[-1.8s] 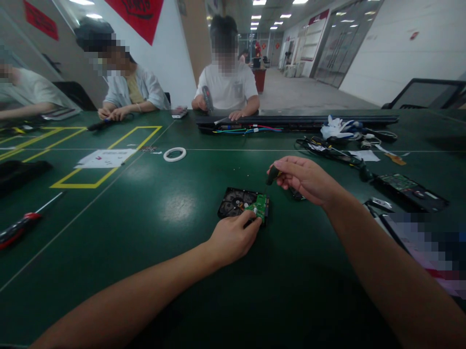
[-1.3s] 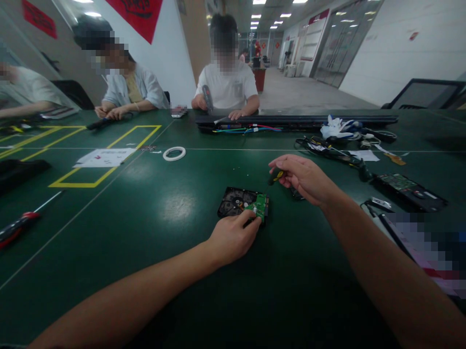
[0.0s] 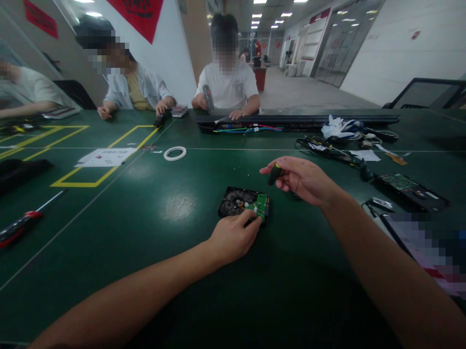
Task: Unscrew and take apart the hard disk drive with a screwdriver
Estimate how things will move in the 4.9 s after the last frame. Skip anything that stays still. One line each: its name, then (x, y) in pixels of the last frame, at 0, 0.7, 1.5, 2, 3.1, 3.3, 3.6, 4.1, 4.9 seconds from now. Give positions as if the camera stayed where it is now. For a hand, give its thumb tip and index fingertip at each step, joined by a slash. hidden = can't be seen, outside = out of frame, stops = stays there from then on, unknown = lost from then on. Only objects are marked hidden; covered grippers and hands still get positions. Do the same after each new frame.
left hand: (255, 229)/(261, 218) (256, 228)/(261, 218) (252, 224)/(260, 218) (250, 220)/(259, 214) (249, 218)/(253, 211) (248, 216)/(249, 209) (249, 217)/(249, 209) (248, 217)/(249, 208) (255, 221)/(248, 208)

